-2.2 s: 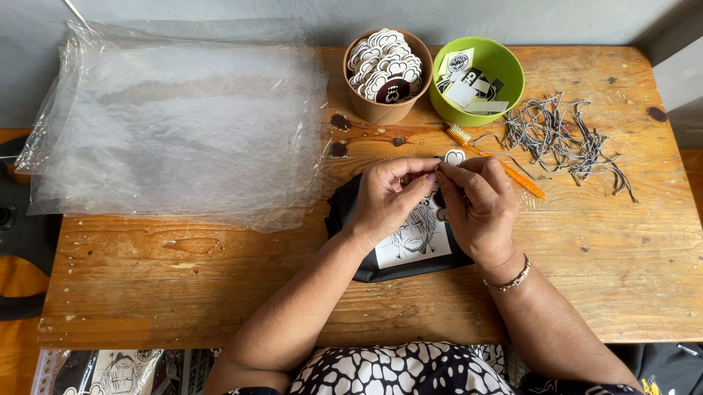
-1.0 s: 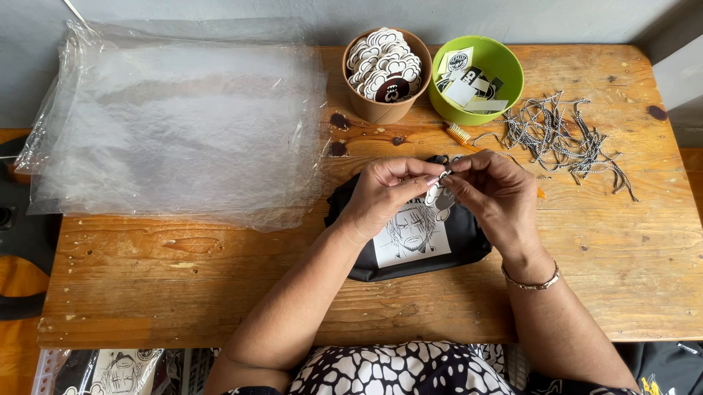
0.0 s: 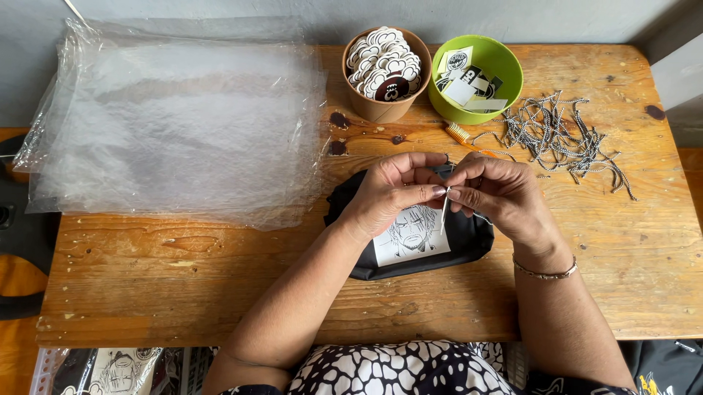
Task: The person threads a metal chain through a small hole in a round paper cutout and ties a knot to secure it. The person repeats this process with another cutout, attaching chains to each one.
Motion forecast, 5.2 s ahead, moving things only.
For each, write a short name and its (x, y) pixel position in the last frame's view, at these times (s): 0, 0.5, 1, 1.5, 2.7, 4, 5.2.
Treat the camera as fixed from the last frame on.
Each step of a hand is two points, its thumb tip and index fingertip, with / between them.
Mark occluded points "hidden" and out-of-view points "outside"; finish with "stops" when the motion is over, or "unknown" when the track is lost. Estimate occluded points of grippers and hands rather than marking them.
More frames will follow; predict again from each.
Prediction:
round skull-and-crossbones paper tag: (444, 208) (445, 212) (442, 215) (444, 208) (441, 216) (434, 190) (427, 209)
black-and-white chain-like string: (461, 203) (462, 205) (463, 211) (463, 213) (435, 183) (452, 189) (444, 188)
left hand: (443, 192)/(444, 161) (442, 196)/(435, 149) (438, 197)/(435, 153) (433, 171)/(435, 152) (442, 169)/(456, 210) (457, 216)/(442, 218) (436, 191)/(440, 188)
right hand: (448, 194)/(450, 187) (449, 197)/(451, 188) (444, 198)/(444, 189) (447, 193)/(449, 184) (434, 193)/(432, 197) (456, 171)/(457, 172) (445, 193)/(446, 191)

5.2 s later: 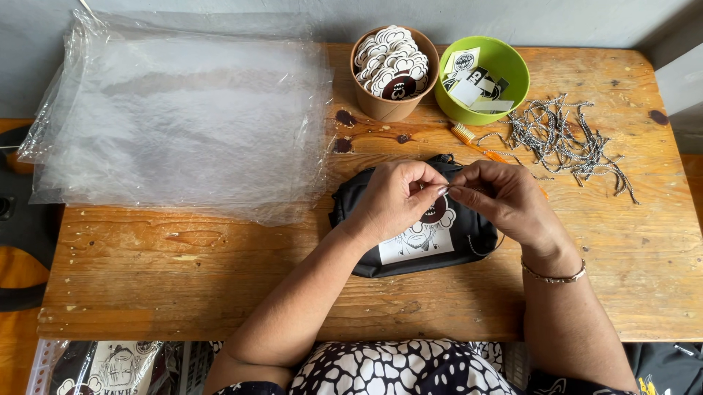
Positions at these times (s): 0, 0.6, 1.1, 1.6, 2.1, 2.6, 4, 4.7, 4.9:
round skull-and-crossbones paper tag: (432, 208) (432, 207) (429, 206) (433, 189) (444, 172) (446, 172) (446, 178) stops
black-and-white chain-like string: (449, 188) (443, 193) (442, 190) (442, 175) (452, 167) (453, 171) (454, 167) (460, 192) (460, 192)
left hand: (441, 191)/(446, 187) (426, 189)/(424, 191) (421, 211)/(409, 187) (429, 195)/(427, 167) (439, 182)/(442, 167) (444, 179)/(447, 154) (448, 188)/(453, 162) (449, 179)/(451, 167) (448, 175)/(450, 168)
right hand: (450, 193)/(452, 191) (446, 186)/(449, 186) (439, 192)/(438, 192) (445, 174)/(448, 175) (459, 166)/(460, 171) (457, 166)/(463, 172) (454, 168)/(462, 170) (451, 175)/(457, 173) (449, 176)/(455, 175)

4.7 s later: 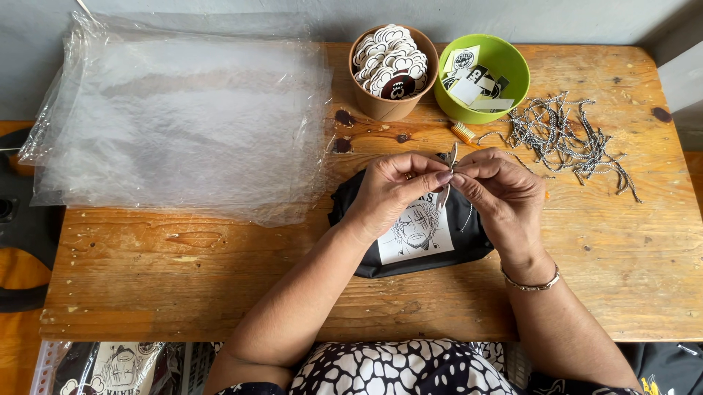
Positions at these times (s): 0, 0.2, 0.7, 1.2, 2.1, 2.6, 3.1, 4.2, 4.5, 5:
round skull-and-crossbones paper tag: (449, 178) (450, 179) (437, 184) (420, 193) (418, 193) (416, 203) (422, 200) (434, 206) (496, 236) (467, 230)
black-and-white chain-like string: (459, 192) (460, 192) (432, 172) (408, 176) (373, 196) (373, 204) (405, 188) (433, 177) (523, 212) (461, 164)
left hand: (449, 178)/(450, 166) (448, 174)/(449, 168) (418, 154)/(422, 164) (397, 149)/(397, 150) (398, 159)/(400, 157) (411, 172)/(405, 166) (413, 184)/(404, 166) (430, 157)/(432, 157) (433, 194)/(418, 174) (419, 180)/(424, 165)
right hand: (450, 174)/(456, 173) (449, 175)/(454, 174) (440, 180)/(440, 180) (422, 210)/(426, 210) (463, 216)/(462, 221) (382, 215)/(384, 186) (427, 189)/(420, 189) (430, 178)/(430, 181) (529, 190)/(532, 203) (459, 166)/(455, 170)

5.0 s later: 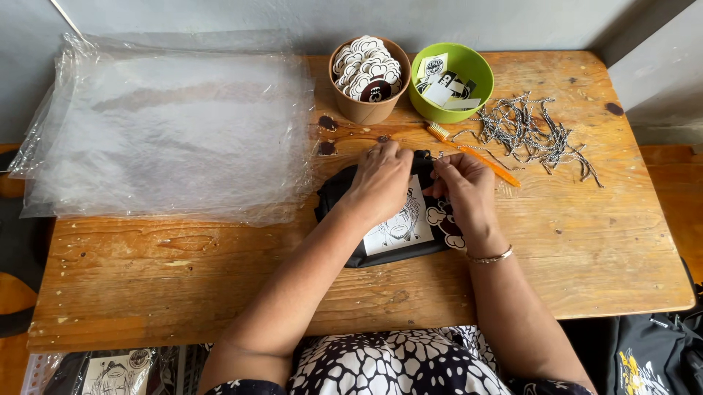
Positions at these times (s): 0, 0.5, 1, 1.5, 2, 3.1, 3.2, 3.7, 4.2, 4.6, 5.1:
left hand: (400, 177)/(404, 163) (415, 159)/(416, 158) (422, 156)/(420, 158) (427, 141)/(427, 150) (424, 161)/(413, 160) (432, 159)/(408, 153) (427, 158)/(407, 157) (421, 161)/(425, 169) (427, 158)/(421, 165) (418, 164)/(411, 172) (407, 162)/(406, 167)

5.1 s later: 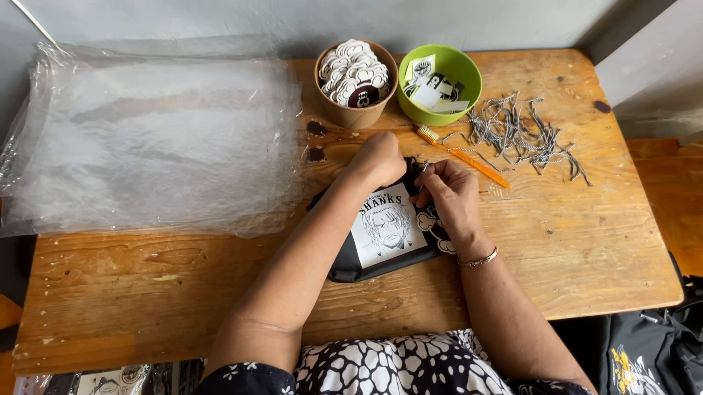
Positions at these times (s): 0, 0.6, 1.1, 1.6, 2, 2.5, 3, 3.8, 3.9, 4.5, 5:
round skull-and-crossbones paper tag: (442, 228) (442, 224) (445, 225) (448, 223) (448, 223) (450, 225) (449, 225) (457, 223) (457, 225) (452, 229) (448, 232)
black-and-white chain-like string: (424, 167) (409, 162) (407, 161) (409, 160) (409, 160) (411, 163) (411, 161) (407, 162) (406, 162) stops
left hand: (397, 165)/(396, 170) (403, 160)/(408, 157) (403, 163)/(410, 160) (403, 161)/(408, 157) (405, 161)/(410, 156) (404, 164)/(412, 158) (404, 162)/(412, 157) (404, 162)/(408, 162) (405, 163)/(408, 165) (400, 167)/(401, 174) (401, 168)/(402, 172)
right hand: (422, 174)/(420, 179) (411, 178)/(405, 174) (413, 163)/(413, 165) (410, 167)/(413, 167) (409, 166)/(416, 169) (410, 173)/(420, 174) (412, 169)/(417, 170) (411, 169)/(412, 162) (411, 170)/(413, 163) (406, 174)/(410, 170) (404, 174)/(407, 170)

